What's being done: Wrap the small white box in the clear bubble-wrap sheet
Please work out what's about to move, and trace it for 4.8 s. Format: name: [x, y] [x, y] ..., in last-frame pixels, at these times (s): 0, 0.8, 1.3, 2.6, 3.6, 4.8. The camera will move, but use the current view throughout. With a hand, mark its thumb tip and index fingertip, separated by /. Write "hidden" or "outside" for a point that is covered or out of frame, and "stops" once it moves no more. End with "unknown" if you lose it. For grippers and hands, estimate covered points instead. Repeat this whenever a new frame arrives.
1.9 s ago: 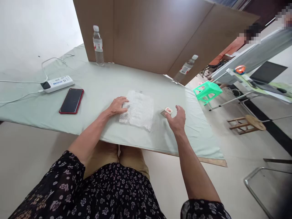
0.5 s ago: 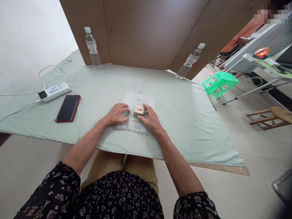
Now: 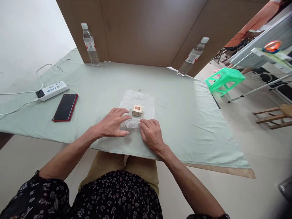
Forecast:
clear bubble-wrap sheet: [137, 109] [139, 104] [136, 108] [134, 110] [140, 108] [141, 111]
left hand: [127, 132]/[131, 119] [136, 109]/[135, 110] [133, 113]/[131, 114] [116, 113]/[113, 107] [131, 113]/[133, 111] [136, 117]/[139, 116]
right hand: [141, 127]/[137, 125] [143, 109]/[144, 110] [142, 113]/[143, 115] [131, 121]/[127, 116] [134, 118]/[131, 116] [146, 115]/[153, 106]

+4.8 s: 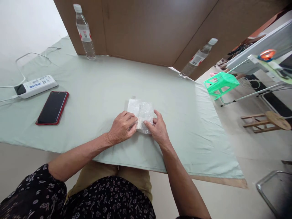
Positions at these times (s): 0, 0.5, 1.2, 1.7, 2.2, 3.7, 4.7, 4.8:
small white box with red print: [139, 123] hidden hidden hidden [132, 126] stops
clear bubble-wrap sheet: [140, 115] [140, 115] [136, 114] [135, 112] [135, 114] [135, 124] stops
left hand: [135, 123]/[138, 122] [135, 123]/[137, 123] [135, 125]/[138, 115] [136, 122]/[130, 123] [134, 123]/[132, 121] [136, 124]/[134, 119] [135, 124]/[137, 115] [135, 124]/[137, 115]
right hand: [145, 121]/[153, 110] [143, 119]/[150, 108] [139, 125]/[144, 108] [136, 128]/[134, 109] [136, 113]/[139, 109] [137, 125]/[135, 124] [143, 122]/[149, 112] [138, 128]/[144, 115]

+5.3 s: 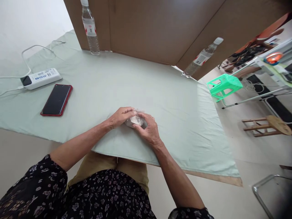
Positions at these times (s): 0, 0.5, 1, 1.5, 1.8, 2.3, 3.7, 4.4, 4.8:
small white box with red print: [136, 121] [133, 119] [134, 123] [134, 123] [135, 123] [133, 120] [133, 117] stops
clear bubble-wrap sheet: [136, 120] [135, 117] [135, 120] [134, 120] [134, 121] [132, 119] [131, 118] stops
left hand: [137, 112]/[137, 116] [135, 111]/[133, 115] [136, 118]/[138, 115] [133, 120]/[139, 115] [134, 119]/[138, 114] [135, 114]/[135, 111] [131, 109]/[133, 110] [130, 112]/[132, 112] [129, 113]/[133, 111]
right hand: [133, 124]/[135, 114] [132, 121]/[134, 115] [135, 120]/[142, 108] [144, 111]/[144, 108] [140, 107]/[143, 104] [137, 112]/[136, 113] [148, 112]/[146, 109] [133, 118]/[131, 115] [142, 110]/[141, 107]

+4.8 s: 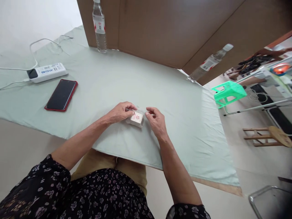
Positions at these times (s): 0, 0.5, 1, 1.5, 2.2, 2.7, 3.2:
left hand: [134, 113]/[137, 112] [134, 114]/[136, 108] [134, 112]/[137, 107] [135, 113]/[138, 111] [134, 113]/[139, 113] [127, 103]/[130, 100] [131, 109]/[131, 109]
right hand: [147, 112]/[146, 109] [141, 105]/[140, 99] [140, 108]/[138, 105] [135, 124]/[134, 117] [138, 123]/[134, 118] [152, 119]/[153, 111] [147, 117]/[144, 117]

